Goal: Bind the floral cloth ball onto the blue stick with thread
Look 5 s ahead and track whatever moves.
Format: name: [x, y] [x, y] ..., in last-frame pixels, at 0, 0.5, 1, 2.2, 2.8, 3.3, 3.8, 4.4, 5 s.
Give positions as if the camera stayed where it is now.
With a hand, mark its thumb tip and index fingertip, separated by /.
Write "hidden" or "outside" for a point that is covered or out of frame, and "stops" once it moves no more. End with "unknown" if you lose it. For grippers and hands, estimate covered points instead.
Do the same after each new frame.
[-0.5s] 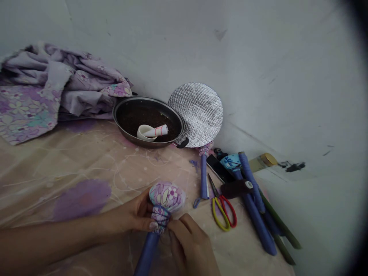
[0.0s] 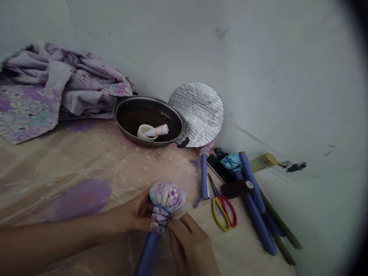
right hand: [178, 231]/[163, 236] [176, 228]/[161, 233] [177, 225]/[164, 233] [175, 227]/[167, 234] [173, 226]/[163, 235] [175, 228]/[162, 236] [179, 229]/[169, 232] [175, 219]/[170, 230] [178, 214]/[174, 227]

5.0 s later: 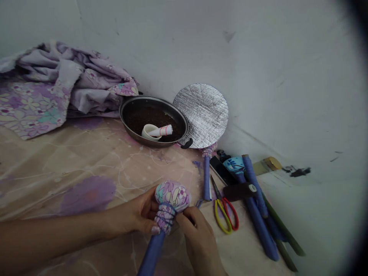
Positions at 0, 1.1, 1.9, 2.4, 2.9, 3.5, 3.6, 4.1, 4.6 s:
left hand: [160, 236]/[174, 194] [160, 236]/[174, 198] [161, 226]/[175, 197] [160, 228]/[174, 196] [159, 227]/[173, 197] [160, 226]/[173, 198] stops
right hand: [180, 214]/[176, 227] [177, 220]/[167, 224] [183, 229]/[168, 234] [180, 227]/[164, 231] [181, 223]/[168, 229] [181, 225]/[167, 230] [180, 224]/[165, 229] [177, 225]/[166, 232] [176, 225]/[165, 233]

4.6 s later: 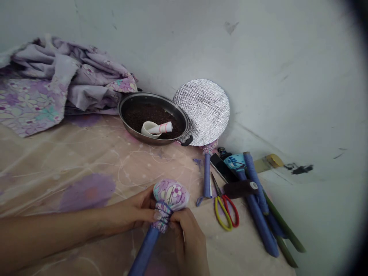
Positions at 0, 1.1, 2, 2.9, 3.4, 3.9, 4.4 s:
left hand: [161, 221]/[173, 195] [159, 223]/[173, 194] [161, 236]/[176, 188] [164, 231]/[174, 187] [163, 230]/[174, 182] [161, 224]/[172, 181] [160, 228]/[172, 184]

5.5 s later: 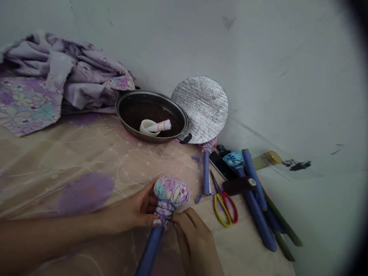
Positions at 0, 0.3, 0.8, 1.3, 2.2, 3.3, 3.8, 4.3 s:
blue stick with floral cloth ball: [164, 212] [164, 213] [164, 214] [164, 215] [165, 216] [166, 220] [165, 216] [166, 215]
left hand: [159, 225]/[171, 180] [159, 227]/[171, 182] [160, 225]/[171, 185] [159, 229]/[171, 184] [163, 231]/[173, 185] [166, 236]/[166, 184] [159, 232]/[171, 187] [161, 216]/[174, 187]
right hand: [183, 223]/[166, 226] [181, 220]/[167, 227] [181, 220]/[169, 227] [181, 224]/[169, 229] [182, 219]/[174, 230] [179, 228]/[167, 243] unknown

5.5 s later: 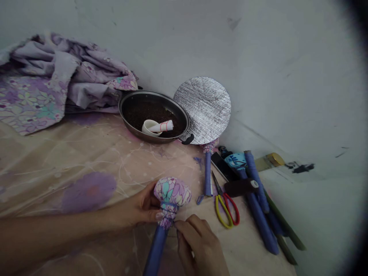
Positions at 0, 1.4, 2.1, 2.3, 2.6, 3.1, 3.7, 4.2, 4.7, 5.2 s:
left hand: [162, 218]/[172, 182] [160, 217]/[173, 182] [159, 218]/[173, 183] [161, 216]/[174, 183] [163, 215]/[175, 187] [162, 217]/[174, 183] [162, 217]/[174, 186] [164, 222]/[175, 190] [164, 233]/[169, 186] [167, 234]/[173, 188]
right hand: [188, 230]/[171, 235] [182, 222]/[167, 226] [182, 222]/[166, 224] [181, 222]/[167, 225] [181, 223]/[172, 227] [179, 222]/[169, 229] [180, 222]/[171, 227] [179, 219]/[171, 222] [177, 223]/[165, 231] [189, 223]/[177, 235]

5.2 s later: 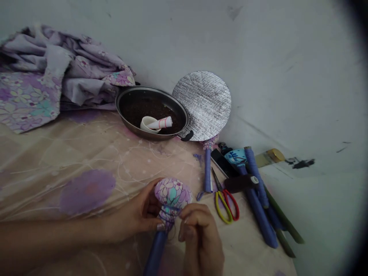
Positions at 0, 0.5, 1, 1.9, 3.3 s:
needle with dark thread: [178, 219] [177, 222] [176, 234] [173, 221] [172, 222]
left hand: [166, 230]/[172, 185] [165, 228]/[170, 183] [162, 223]/[169, 182] [162, 223]/[172, 182] [164, 220]/[173, 183]
right hand: [188, 219]/[176, 231] [184, 218]/[175, 228] [189, 266]/[183, 266] [185, 228]/[169, 233] [180, 225]/[170, 231]

